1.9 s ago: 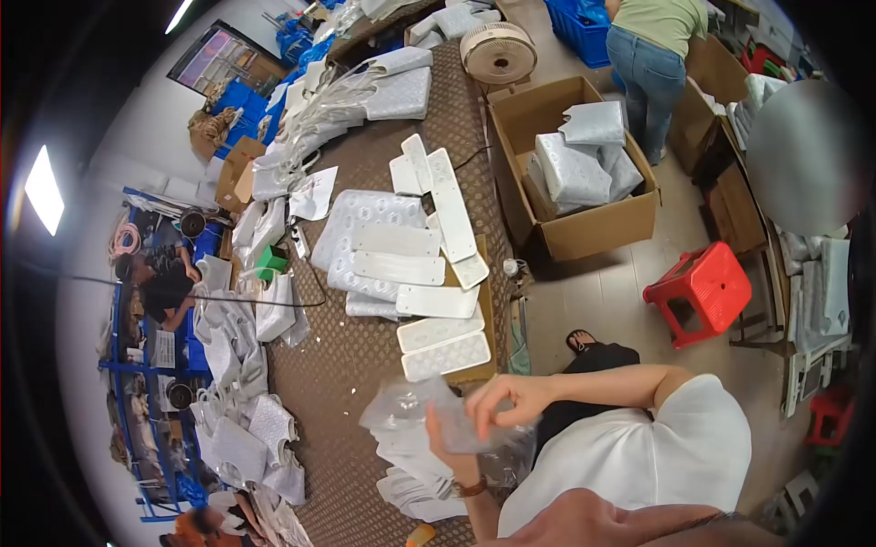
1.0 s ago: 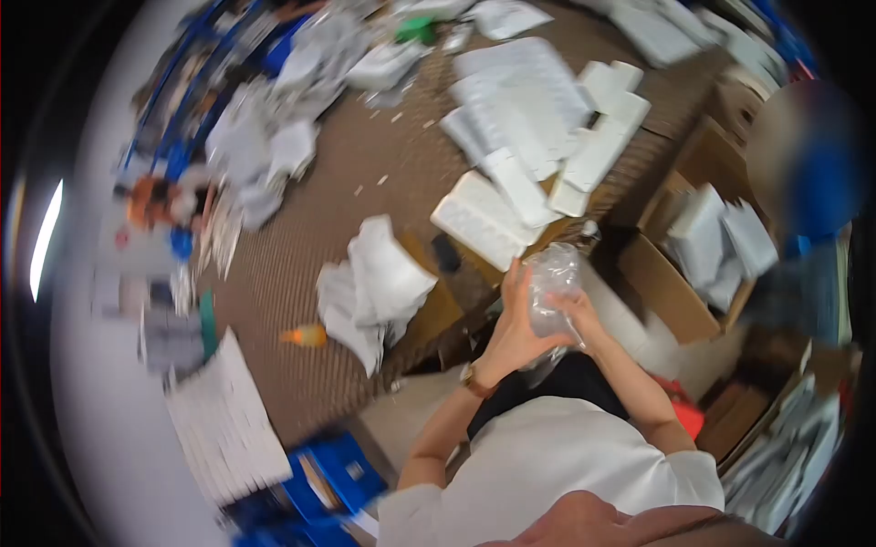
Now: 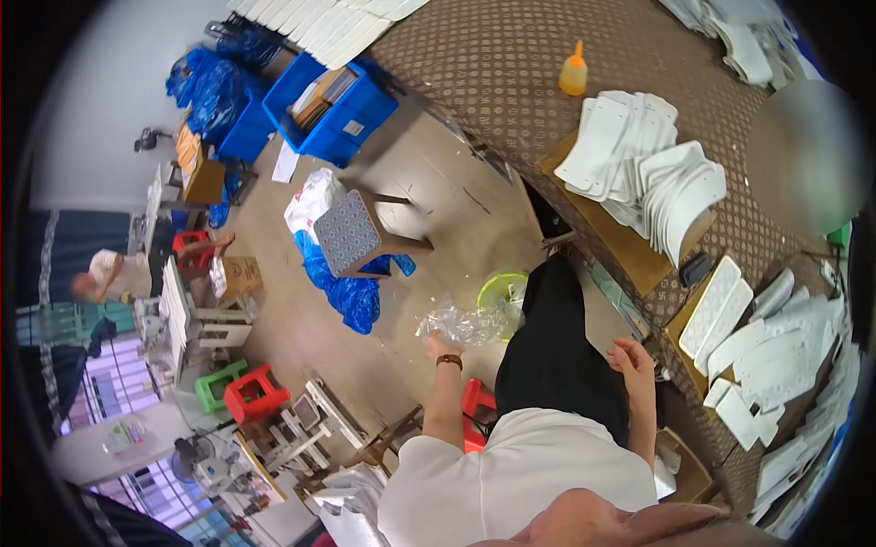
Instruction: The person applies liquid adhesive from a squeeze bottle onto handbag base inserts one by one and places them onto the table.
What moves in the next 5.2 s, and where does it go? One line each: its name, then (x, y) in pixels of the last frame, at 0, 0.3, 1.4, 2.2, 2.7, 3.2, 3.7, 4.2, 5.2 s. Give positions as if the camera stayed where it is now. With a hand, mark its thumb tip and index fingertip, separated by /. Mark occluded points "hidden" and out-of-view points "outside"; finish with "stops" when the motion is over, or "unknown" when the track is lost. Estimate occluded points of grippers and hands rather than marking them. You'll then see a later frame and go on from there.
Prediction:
clear crumpled plastic bag: (465, 325) (428, 311) hidden hidden hidden hidden hidden hidden hidden
left hand: (440, 328)/(436, 329) (409, 325)/(406, 334) (401, 121)/(409, 121) (634, 75)/(640, 60) (656, 139)/(676, 133) (703, 348)/(711, 374) (677, 340)/(684, 372) (666, 303)/(678, 329) (725, 218)/(732, 221)
right hand: (619, 350)/(615, 342) (602, 325)/(599, 316) (567, 219)/(568, 219) unknown

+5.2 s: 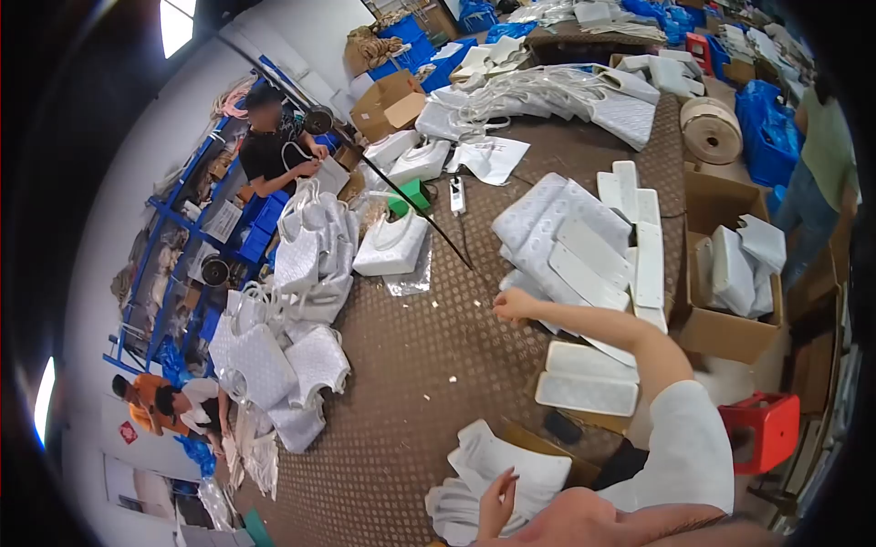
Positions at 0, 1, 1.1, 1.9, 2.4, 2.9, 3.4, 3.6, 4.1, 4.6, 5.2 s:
glue squeeze bottle with orange nozzle: outside outside outside outside outside outside outside outside outside (590, 472) (681, 436)
left hand: (514, 483)/(513, 470) (487, 445)/(486, 434) (488, 471)/(487, 461) outside/(472, 543) outside/(489, 545) outside (488, 480)/(480, 472) (463, 484)/(454, 479) outside (560, 506)/(546, 488) (521, 469)/(493, 470)
right hand: (495, 311)/(498, 311) (484, 364)/(482, 366) (505, 383)/(503, 385) outside unknown

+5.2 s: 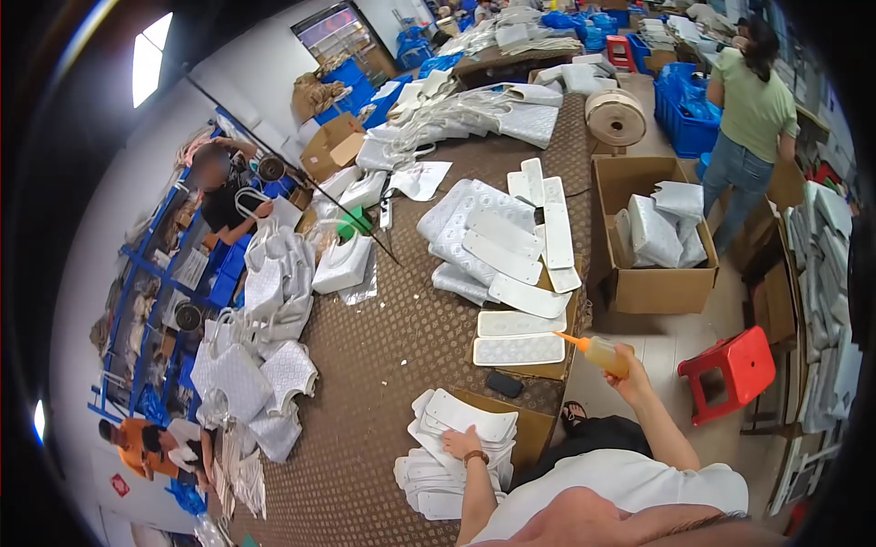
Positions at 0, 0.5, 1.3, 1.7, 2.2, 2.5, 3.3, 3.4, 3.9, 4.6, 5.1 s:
glue squeeze bottle with orange nozzle: (604, 356) (594, 340) (557, 334) (551, 340) (617, 307) (606, 302) (581, 292) (584, 289) (585, 274) (577, 293) (572, 263)
white handbag base insert: (471, 417) (456, 431) (538, 405) (525, 396) (477, 409) (489, 400) (489, 403) (491, 404) (497, 400) stops
left hand: (474, 427)/(448, 431) (451, 433)/(442, 431) (535, 438)/(534, 424) (518, 424)/(517, 407) (473, 417)/(467, 401) (474, 405)/(473, 388) (464, 409)/(468, 390) (464, 408)/(467, 390) (469, 405)/(473, 385) (467, 400)/(473, 381) (461, 397)/(466, 382)
right hand: (621, 346)/(611, 352) (616, 329)/(596, 338) (582, 328)/(551, 335) (576, 328)/(545, 342) (632, 317)/(630, 296) (615, 318)/(621, 272) (605, 309)/(594, 251) (606, 298)/(595, 244) (609, 290)/(609, 219) (597, 296)/(587, 247) (596, 257)/(577, 235)

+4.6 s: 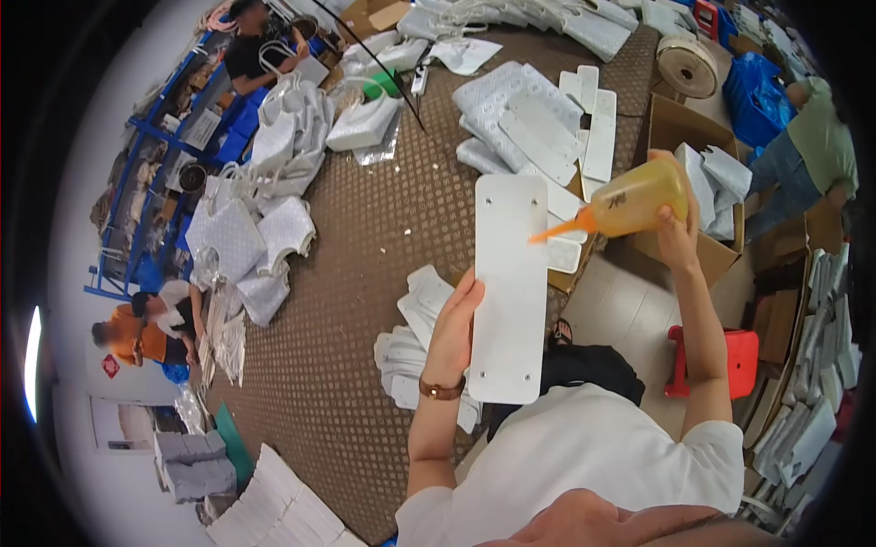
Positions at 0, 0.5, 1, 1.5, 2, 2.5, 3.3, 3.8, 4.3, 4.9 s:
glue squeeze bottle with orange nozzle: (635, 200) (635, 166) (613, 186) (551, 277) (617, 198) (623, 185) (553, 168) (603, 199) (558, 149) (534, 238)
white handbag base insert: (509, 289) (511, 286) (512, 283) (503, 270) (484, 269) (407, 158) (407, 144) stops
white handbag base insert: (433, 291) (433, 291) (433, 291) (433, 291) (433, 291) (433, 291) (433, 291) (450, 309) (451, 282) (449, 269)
left hand: (479, 284)/(489, 263) (472, 279)/(479, 263) (471, 276)/(483, 257) (460, 254)/(470, 239) (460, 248)/(468, 239) (398, 172)/(407, 177) (464, 314)/(430, 326) (430, 322)/(419, 323) (414, 276)/(417, 260) (410, 265)/(413, 246)
right hand: (661, 210)/(656, 157) (668, 169)/(646, 141) (646, 187)/(621, 165) (572, 266)/(552, 232) (636, 192)/(619, 192) (639, 178)/(622, 181) (581, 156)/(564, 149) (622, 201)/(620, 179) (588, 163)/(580, 103) (550, 232)/(527, 186)

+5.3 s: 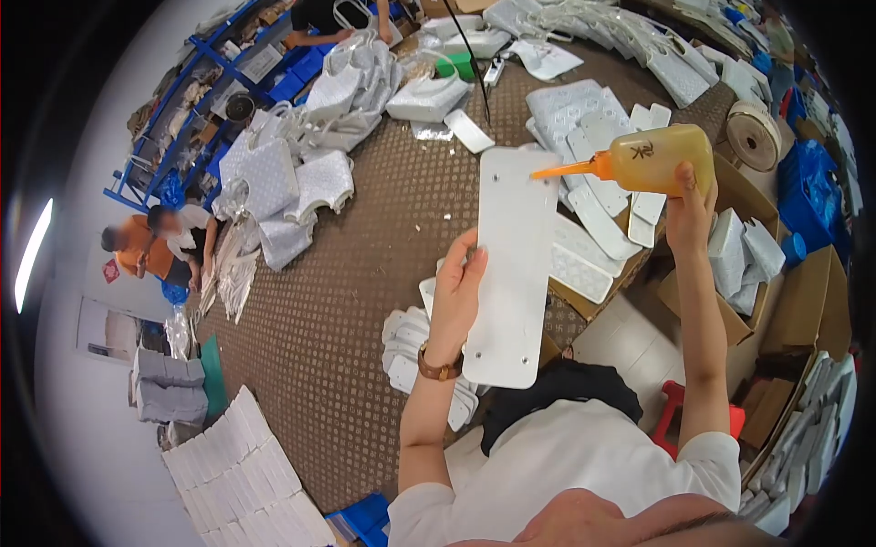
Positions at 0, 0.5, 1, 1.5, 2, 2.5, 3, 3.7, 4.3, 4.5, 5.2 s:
glue squeeze bottle with orange nozzle: (654, 161) (653, 174) (590, 277) (599, 305) (644, 156) (666, 154) (680, 178) (630, 174) (640, 190) (641, 188) (627, 126)
white handbag base insert: (509, 267) (509, 260) (502, 258) (524, 266) (558, 227) (531, 179) (497, 93) stops
white handbag base insert: hidden hidden hidden hidden (503, 241) (503, 241) (503, 241) (503, 241) (491, 294) (488, 297) (516, 205)
left hand: (482, 251)/(488, 233) (478, 246)/(483, 228) (469, 246)/(474, 227) (495, 248)/(501, 232) (545, 194)/(547, 188) (525, 152)/(528, 151) (502, 108)/(503, 112) (482, 340)/(446, 343) (464, 328)/(450, 331) (457, 332)/(448, 332) (493, 250)/(489, 236)
right hand: (686, 166)/(677, 138) (689, 179)/(674, 150) (625, 260)/(601, 225) (610, 307)/(597, 261) (653, 165)/(664, 141) (682, 148)/(666, 146) (692, 178)/(680, 178) (656, 167)/(645, 165) (661, 183)/(652, 186) (662, 180)/(653, 185) (645, 135)/(641, 101)

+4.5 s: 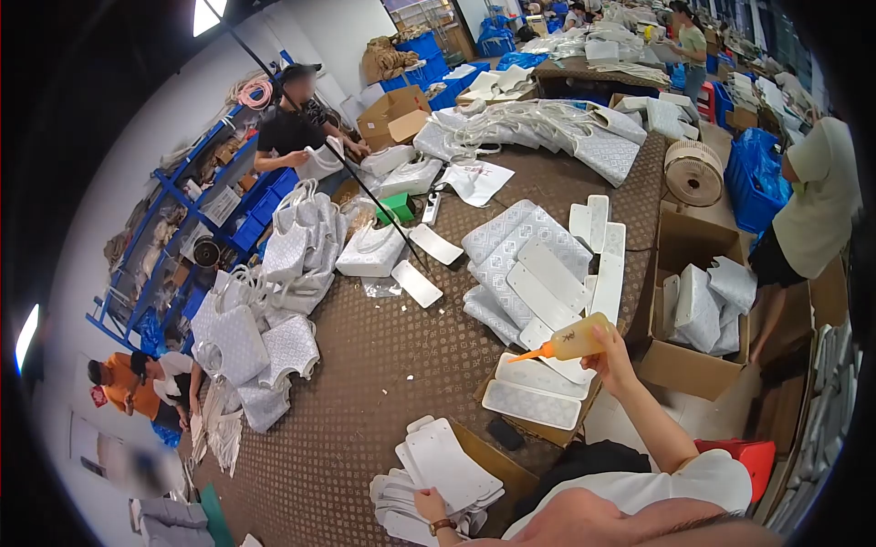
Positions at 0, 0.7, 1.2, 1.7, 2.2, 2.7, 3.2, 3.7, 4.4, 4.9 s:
glue squeeze bottle with orange nozzle: (578, 339) (542, 309) (542, 279) (547, 285) (535, 303) (523, 385) (580, 314) (559, 301) (538, 333) (600, 338)
white handbag base insert: (453, 466) (442, 424) (453, 421) (458, 405) (463, 397) (455, 384) (443, 370) (393, 300) stops
left hand: (439, 486)/(430, 487) (439, 445)/(434, 429) (442, 445)/(437, 425) (441, 428)/(435, 407) (442, 421)/(443, 399) (432, 406)/(436, 389) (429, 378)/(431, 371) (384, 336)/(383, 338) (396, 390)/(385, 382) (454, 391)/(449, 383)
right hand: (598, 326)/(591, 328) (559, 323)/(557, 265) (559, 280)/(559, 239) (571, 277)/(553, 260) (563, 288)/(541, 282) (536, 364)/(521, 348) (594, 299)/(577, 306) (572, 287)/(554, 297) (563, 321)/(544, 337) (622, 327)/(602, 340)

